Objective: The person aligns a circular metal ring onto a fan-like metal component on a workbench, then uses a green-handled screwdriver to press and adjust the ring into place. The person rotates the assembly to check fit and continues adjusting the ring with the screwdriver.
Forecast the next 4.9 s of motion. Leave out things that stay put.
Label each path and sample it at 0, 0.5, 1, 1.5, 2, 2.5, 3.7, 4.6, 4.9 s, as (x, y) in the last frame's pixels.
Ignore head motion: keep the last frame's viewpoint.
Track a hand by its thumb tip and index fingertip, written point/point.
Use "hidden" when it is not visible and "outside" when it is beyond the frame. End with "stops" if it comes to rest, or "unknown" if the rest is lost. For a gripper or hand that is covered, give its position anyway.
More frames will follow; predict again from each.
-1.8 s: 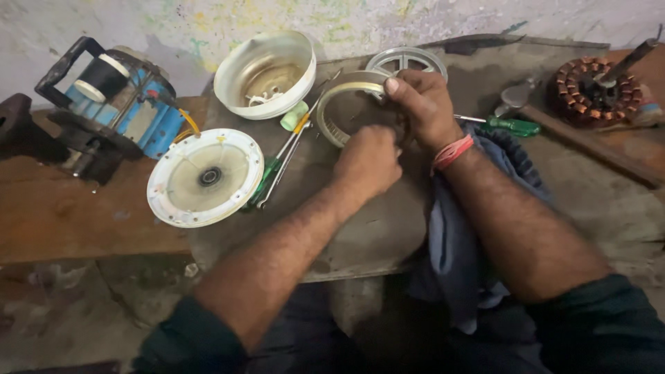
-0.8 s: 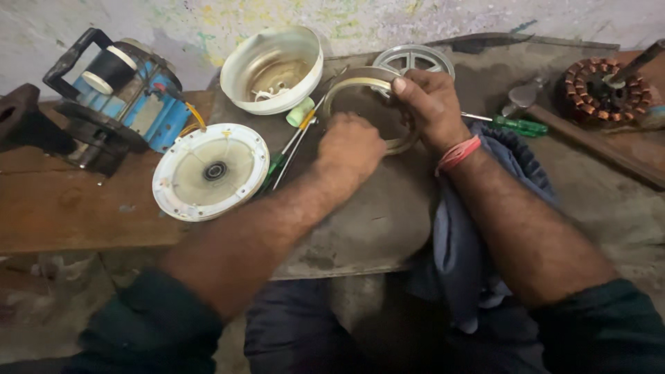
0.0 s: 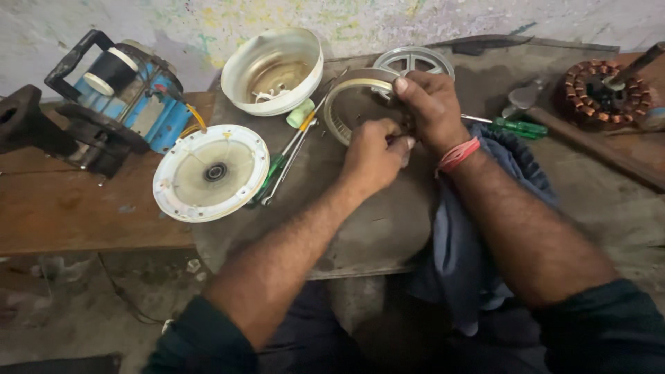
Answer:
green sandpaper piece: hidden hidden hidden hidden hidden hidden (321, 178) (379, 147) (410, 119)
left hand: (409, 145)/(406, 147) (405, 147)/(404, 142) (386, 157)/(383, 153) (378, 154)/(371, 153) (375, 150)/(370, 149) (383, 156)/(377, 154) (358, 81)/(352, 104) (346, 70)/(361, 80) (339, 64)/(353, 79)
right hand: (403, 80)/(396, 99) (400, 83)/(397, 105) (401, 84)/(394, 107) (400, 83)/(392, 105) (401, 88)/(396, 109) (404, 84)/(396, 106) (395, 83)/(404, 56) (394, 158)/(377, 144) (416, 123)/(416, 109)

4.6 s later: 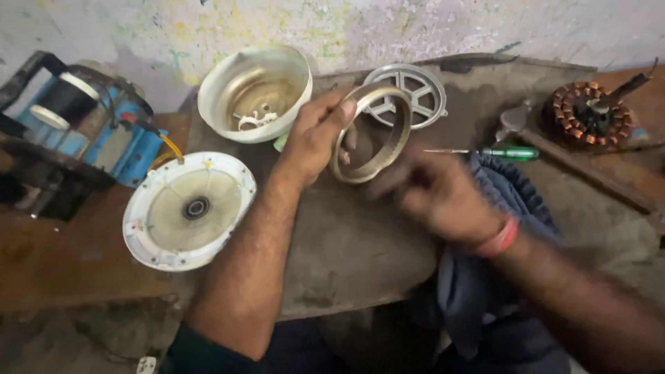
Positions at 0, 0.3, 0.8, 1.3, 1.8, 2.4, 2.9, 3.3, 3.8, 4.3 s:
metal rotor ring: (372, 134) (367, 129) (365, 132) (359, 130) (361, 130) stops
green sandpaper piece: (388, 184) (414, 148) (419, 120) (413, 121) (407, 122) (433, 128) hidden hidden hidden hidden
left hand: (348, 100)/(362, 108) (340, 92)/(352, 106) (340, 96)/(354, 98) (333, 96)/(347, 104) (338, 95)/(349, 110) (338, 96)/(350, 111) (341, 95)/(347, 115) (343, 97)/(353, 107) stops
right hand: (404, 196)/(385, 181) (420, 153)/(420, 138) (413, 141)/(415, 128) (404, 158)/(393, 140) (408, 147)/(410, 128) (401, 176)/(381, 157) (361, 191)/(354, 182) (375, 189)/(356, 171) (390, 181)/(367, 167) (399, 178)/(371, 159)

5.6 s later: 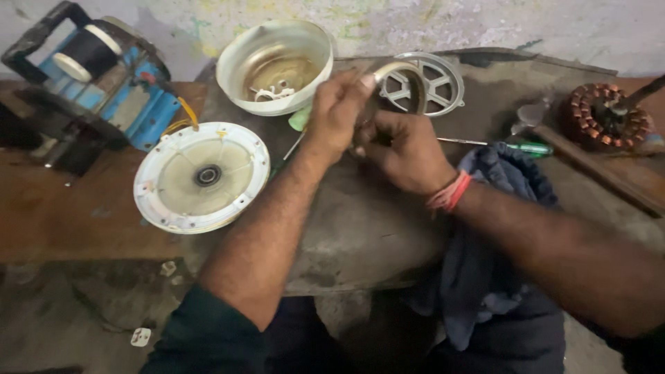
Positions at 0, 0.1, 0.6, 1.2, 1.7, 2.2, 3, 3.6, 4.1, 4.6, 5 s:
left hand: (370, 73)/(374, 88) (371, 72)/(372, 91) (371, 74)/(376, 87) (372, 74)/(376, 89) (378, 78)/(384, 88) (376, 78)/(385, 81) (377, 84)/(385, 82) (387, 93)/(388, 81) (403, 65)/(402, 71) (393, 68)/(394, 75) (391, 66)/(395, 69)
right hand: (371, 154)/(368, 147) (379, 156)/(367, 144) (365, 157)/(363, 147) (373, 160)/(366, 143) (368, 157)/(371, 151) (371, 155)/(370, 150) (402, 154)/(392, 143) (412, 154)/(405, 147) (405, 169)/(394, 156) (409, 165)/(406, 155) (378, 166)/(380, 155)

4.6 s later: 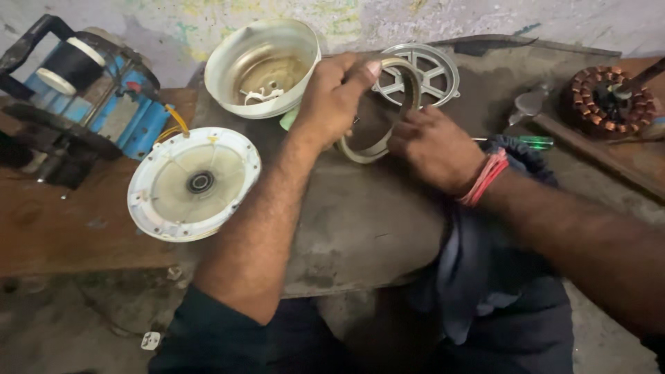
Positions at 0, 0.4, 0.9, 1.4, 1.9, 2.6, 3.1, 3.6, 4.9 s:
metal rotor ring: (378, 109) (380, 109) (379, 106) (383, 104) (378, 105) (385, 105) (387, 108) (391, 122) (386, 112)
green sandpaper piece: hidden hidden hidden (359, 135) (355, 132) hidden hidden (498, 103) (498, 103)
left hand: (375, 64)/(378, 71) (373, 63)/(378, 65) (374, 65)/(379, 63) (380, 63)/(380, 70) (375, 65)/(381, 64) (377, 68)/(372, 73) (379, 74)/(379, 64) (391, 103)/(402, 89) (370, 80)/(377, 88)
right hand: (399, 161)/(395, 151) (368, 164)/(370, 153) (358, 159)/(357, 148) (361, 156)/(356, 144) (356, 154)/(354, 146) (391, 159)/(374, 144) (374, 157)/(363, 149) (510, 73)/(539, 32) (388, 181)/(401, 148)

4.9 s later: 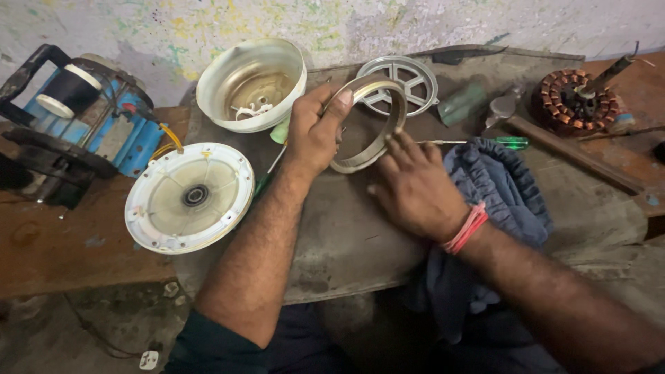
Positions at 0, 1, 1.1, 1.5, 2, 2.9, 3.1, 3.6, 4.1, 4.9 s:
metal rotor ring: (366, 124) (444, 43) (475, 44) (453, 51) (397, 98) (400, 106) (400, 107) (398, 106) (399, 107) (411, 91)
spoked metal end plate: (397, 87) (397, 87) (403, 79) (392, 109) (395, 112) (398, 114) (397, 115) (397, 115) (396, 115) (402, 98)
left hand: (348, 94)/(355, 102) (373, 11)/(379, 29) (373, 49)/(356, 54) (354, 103)/(348, 97) (370, 94)/(357, 94) (370, 97)/(352, 93) (371, 96)/(352, 92) (365, 94)/(351, 88) (368, 94)/(352, 91) (380, 62)/(360, 73)
right hand: (372, 189)/(383, 157) (467, 58)/(466, 66) (488, 59)/(486, 62) (479, 63)/(476, 64) (433, 85)/(440, 78) (434, 91)/(442, 88) (435, 93)/(443, 91) (436, 94)/(442, 91) (434, 92)/(441, 90) (438, 95)/(436, 96)

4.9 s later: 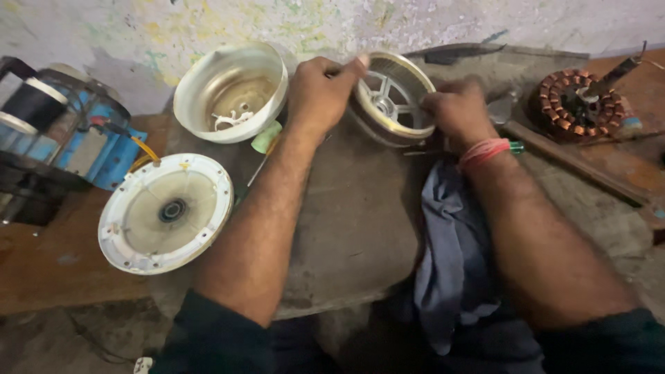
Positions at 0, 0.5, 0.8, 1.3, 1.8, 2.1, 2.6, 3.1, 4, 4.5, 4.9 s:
metal rotor ring: (394, 99) (366, 95) (365, 100) (369, 99) (375, 95) (378, 104) (398, 99) (391, 103) (399, 108) (395, 102) (403, 104)
spoked metal end plate: (386, 106) (363, 104) (359, 105) (359, 104) (363, 103) (352, 111) (370, 105) (368, 108) (369, 111) (368, 110) (376, 111)
left hand: (359, 71)/(341, 81) (337, 75)/(354, 69) (323, 72)/(356, 76) (310, 73)/(355, 81) (355, 86)/(353, 75) (368, 95)/(352, 55) (371, 113)/(378, 54) (367, 115)/(367, 51) (388, 141)/(372, 45) (373, 133)/(372, 43) (387, 144)/(376, 44)
right hand: (423, 101)/(422, 102) (404, 87)/(413, 100) (378, 136)/(386, 127) (367, 142)/(373, 127) (354, 137)/(375, 131) (376, 132)/(401, 50) (388, 150)/(428, 47) (391, 159)/(407, 51) (407, 127)/(389, 74) (396, 152)/(400, 61) (408, 135)/(392, 81)

